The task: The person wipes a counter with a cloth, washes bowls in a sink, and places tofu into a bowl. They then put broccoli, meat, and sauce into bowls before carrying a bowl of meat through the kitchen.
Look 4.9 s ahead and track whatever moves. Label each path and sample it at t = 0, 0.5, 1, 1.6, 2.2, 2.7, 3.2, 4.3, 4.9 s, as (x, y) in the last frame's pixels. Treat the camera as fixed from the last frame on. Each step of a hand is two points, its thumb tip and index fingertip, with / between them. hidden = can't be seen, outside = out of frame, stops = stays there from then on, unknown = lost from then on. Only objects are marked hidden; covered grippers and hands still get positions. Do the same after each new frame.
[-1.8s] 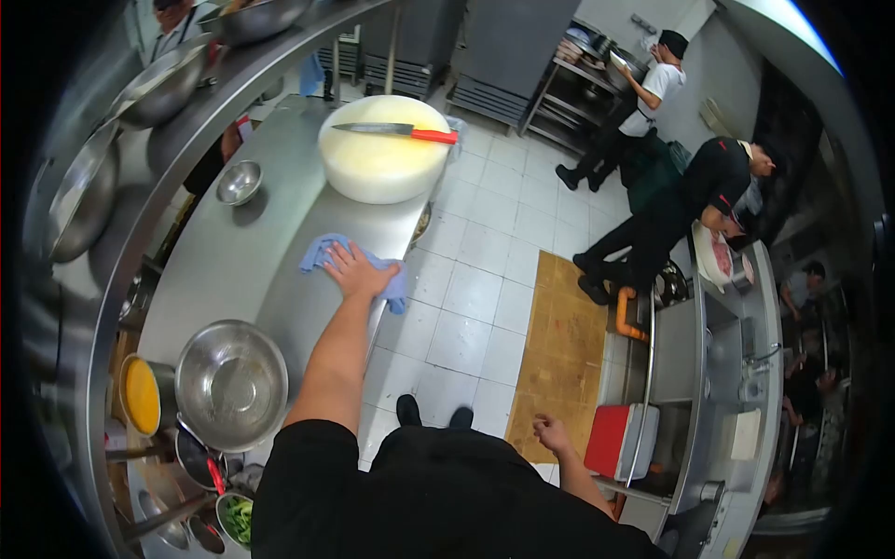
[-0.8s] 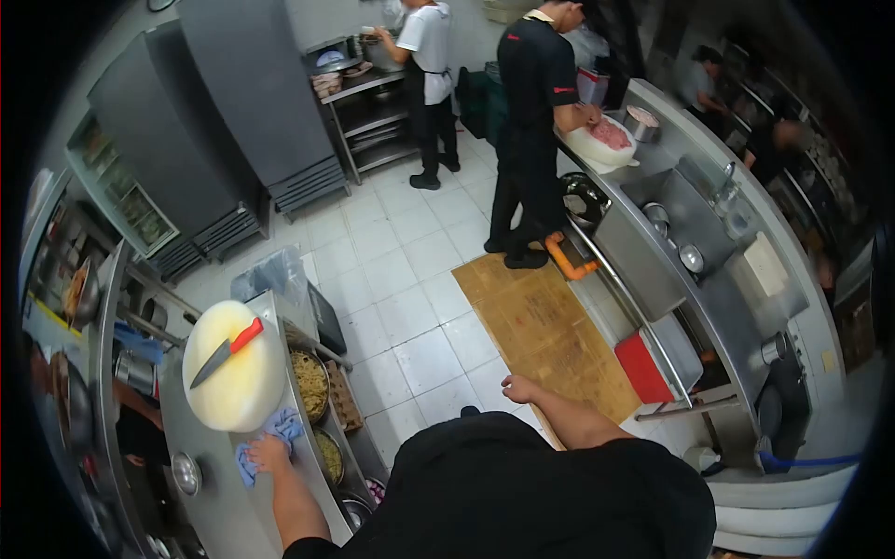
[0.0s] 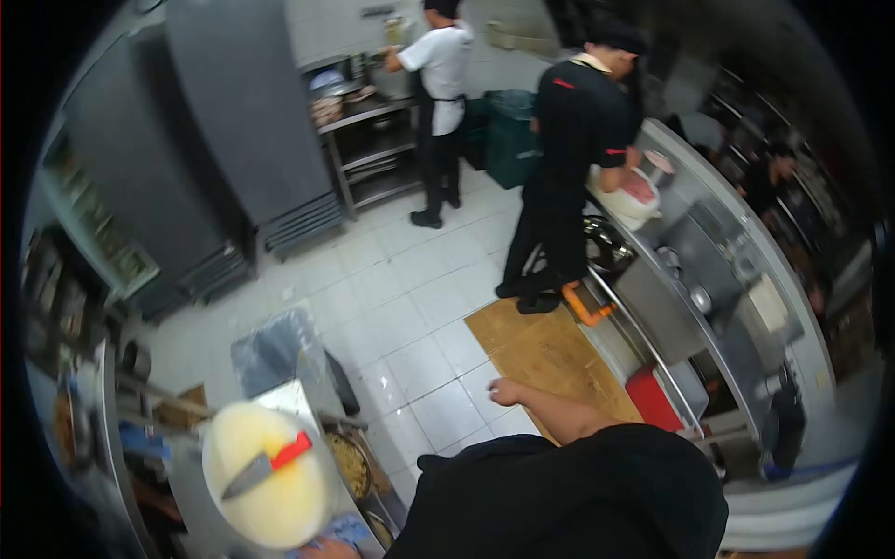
blue-green sponge: hidden hidden hidden hidden (749, 262) (749, 262) hidden (707, 255) (708, 265)
steel bowl: hidden (700, 299) (700, 299) (700, 299) (700, 299) (700, 299) (700, 299) hidden (700, 266)
left hand: (317, 531)/(297, 533) (427, 407)/(410, 397) (553, 346)/(543, 337) (726, 262)/(730, 255) (727, 247)/(723, 245) (697, 265)/(696, 265) (688, 275)/(687, 278) (693, 289)/(689, 288) (705, 251)/(702, 263)
right hand: (491, 398)/(491, 393) (565, 403)/(561, 400) (696, 343)/(697, 337) (744, 344)/(751, 341) (766, 257)/(766, 253) (759, 252)/(758, 250) (745, 261)/(744, 262) (714, 244)/(707, 246) (709, 257)/(708, 260)

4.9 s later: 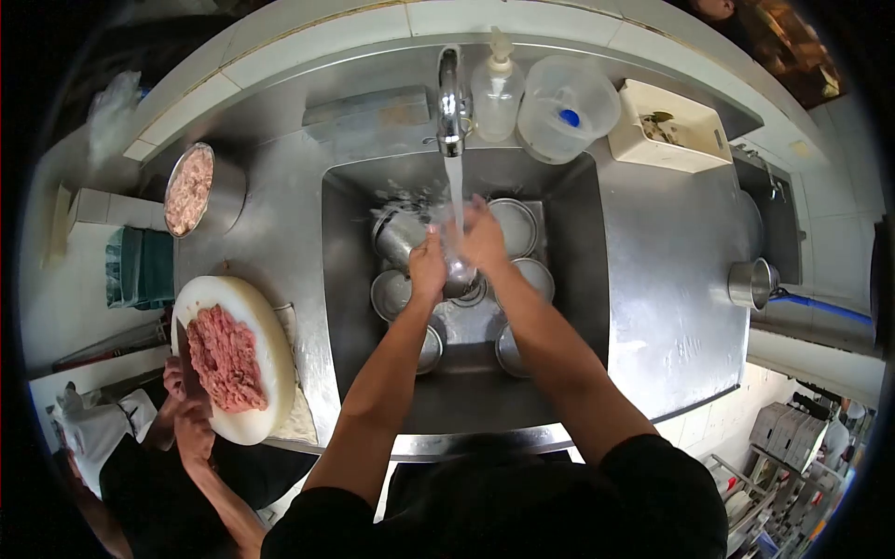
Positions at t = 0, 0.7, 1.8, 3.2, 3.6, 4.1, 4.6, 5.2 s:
blue-green sponge: (468, 217) (490, 249) hidden (539, 390) (539, 388) (541, 383) stops
steel bowl: (456, 266) (460, 249) (467, 276) (475, 243) (656, 294) (662, 290) stops
cylindrical steel pot: (399, 235) (399, 235) (399, 235) (399, 235) (399, 235) (407, 231) (447, 303) (484, 286)
left hand: (433, 226)/(452, 244) (426, 239)/(446, 235) (452, 281)/(449, 266) (452, 256)/(472, 220) (640, 315)/(680, 323) (411, 247)/(420, 246) (406, 302)/(418, 299) (501, 272)/(483, 280)
right hand: (454, 217)/(458, 210) (489, 251)/(501, 235) (482, 281)/(474, 269) (550, 405)/(558, 385) (551, 403)/(561, 383) (552, 396)/(560, 377) stops

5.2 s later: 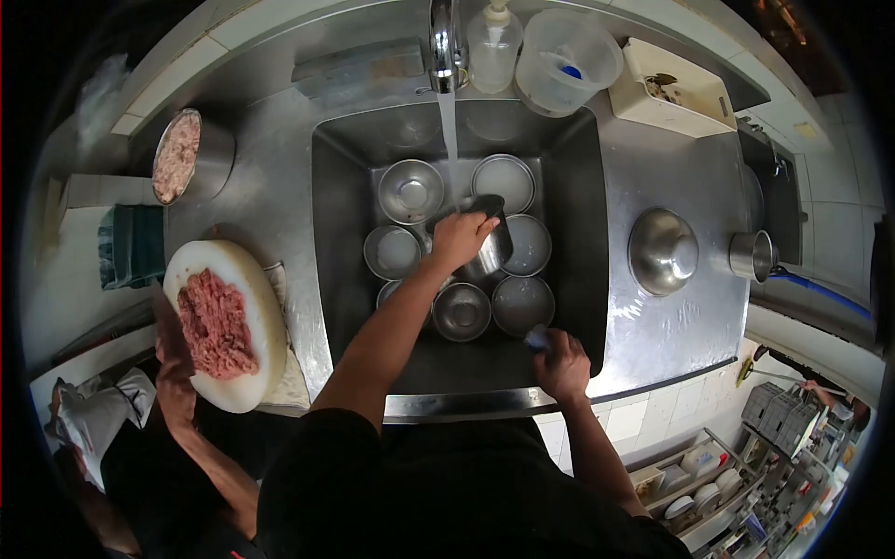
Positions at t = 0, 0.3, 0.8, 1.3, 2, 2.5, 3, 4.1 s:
blue-green sponge: (537, 338) (537, 337) (537, 334) (435, 153) (442, 161) hidden hidden (554, 354)
steel bowl: (411, 190) (411, 190) (406, 182) (446, 230) (442, 208) (455, 208) (447, 227) (622, 209)
cylindrical steel pot: (480, 240) (458, 230) (452, 256) stops
left hand: (498, 226)/(479, 234) (470, 217)/(466, 213) (414, 216)/(412, 212) (448, 220)/(438, 213) (406, 168)/(426, 171) (436, 200)/(437, 198) (426, 241)/(425, 212) (592, 222)/(645, 205)
right hand: (545, 353)/(551, 333) (545, 350)/(552, 331) (544, 349)/(551, 331) (438, 160)/(443, 144) (439, 173)/(446, 151) (451, 181)/(450, 185) (463, 247)/(454, 233) (558, 372)/(567, 353)

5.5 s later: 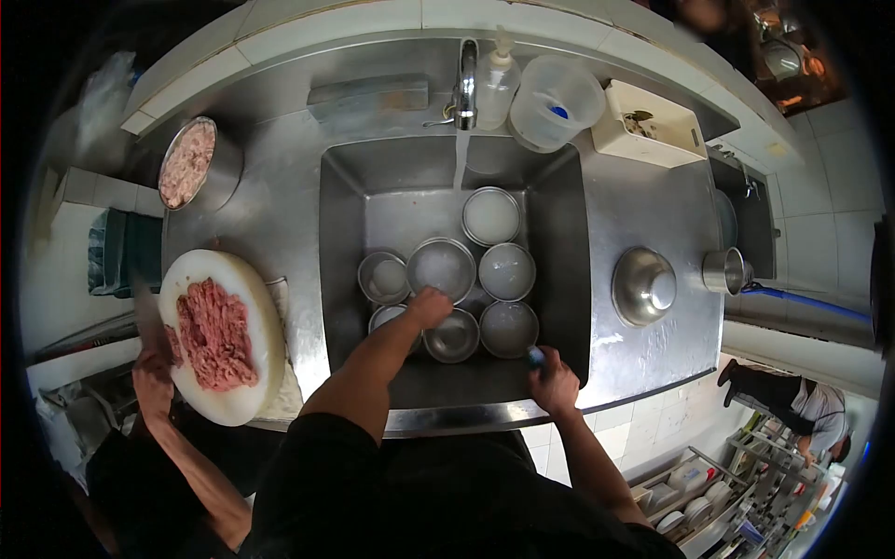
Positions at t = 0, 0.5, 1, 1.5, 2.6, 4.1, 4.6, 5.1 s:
blue-green sponge: (536, 356) (455, 231) (441, 217) (466, 190) (460, 268) (491, 274) (449, 224) (431, 262)
steel bowl: (441, 268) (441, 274) (437, 244) (447, 233) (448, 252) (442, 266) (419, 207) (448, 221)
left hand: (441, 313)/(438, 312) (435, 272)/(432, 269) (413, 217)/(427, 230) (402, 204)/(423, 204) (432, 261)/(430, 229) (443, 261)/(444, 269) (384, 200)/(404, 191) (430, 238)/(439, 235)
right hand: (537, 369)/(542, 350) (459, 226)/(465, 211) (442, 220)/(442, 199) (453, 199)/(456, 180) (463, 266)/(457, 250) (488, 289)/(492, 265) (443, 230)/(454, 201) (438, 255)/(446, 243)

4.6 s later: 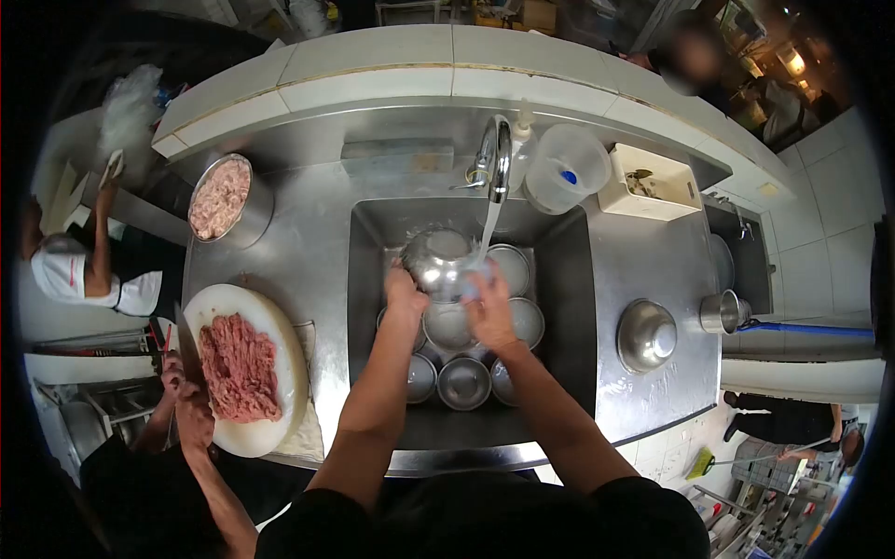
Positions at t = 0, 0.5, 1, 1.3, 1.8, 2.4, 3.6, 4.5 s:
blue-green sponge: (473, 281) (452, 314) (468, 302) (513, 369) (547, 408) (552, 405) (458, 281) (530, 287)
steel bowl: (441, 263) (463, 276) (479, 303) (462, 259) (650, 336) stops
steel bowl: (505, 382) (505, 382) (505, 382) (505, 382) (505, 382) (505, 382) (447, 296) (468, 300)
left hand: (410, 255)/(429, 248) (451, 292)/(457, 289) (454, 312)/(458, 283) (452, 285)/(451, 275) (638, 353)/(672, 355) (509, 355)/(517, 340) (443, 273)/(453, 282) (434, 280)/(453, 279)
right hand: (467, 286)/(477, 261) (459, 308)/(465, 298) (473, 315)/(475, 297) (515, 381)/(517, 366) (551, 425)/(557, 407) (557, 420)/(561, 397) (471, 291)/(475, 270) (516, 293)/(518, 284)

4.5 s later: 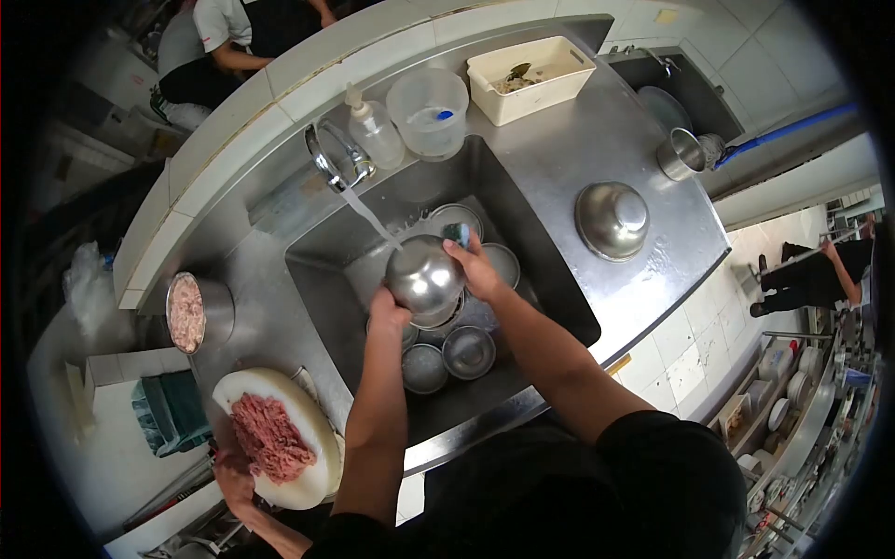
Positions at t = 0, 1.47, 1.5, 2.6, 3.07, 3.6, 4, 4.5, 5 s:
blue-green sponge: (456, 235) (544, 338) (544, 342) hidden (411, 250) (365, 245) (395, 264) (410, 238) (445, 230)
steel bowl: (424, 275) (456, 235) (476, 231) (615, 218) stops
steel bowl: hidden hidden hidden (431, 298) (431, 298) (429, 300) (417, 290) (415, 283) (416, 270)
left hand: (381, 275)/(398, 265) (445, 257)/(441, 216) (460, 253)/(464, 210) (436, 334)/(435, 328) (429, 338)/(431, 326) (438, 333)/(435, 333) (374, 269)/(393, 271) (366, 262)/(388, 262) (369, 273)/(389, 263)
right hand: (444, 248)/(446, 238) (552, 349)/(546, 328) (553, 351)/(548, 330) (546, 347)/(548, 330) (417, 262)/(418, 247) (362, 239)/(363, 227) (400, 263)/(400, 247) (409, 248)/(401, 235) (429, 239)/(437, 221)

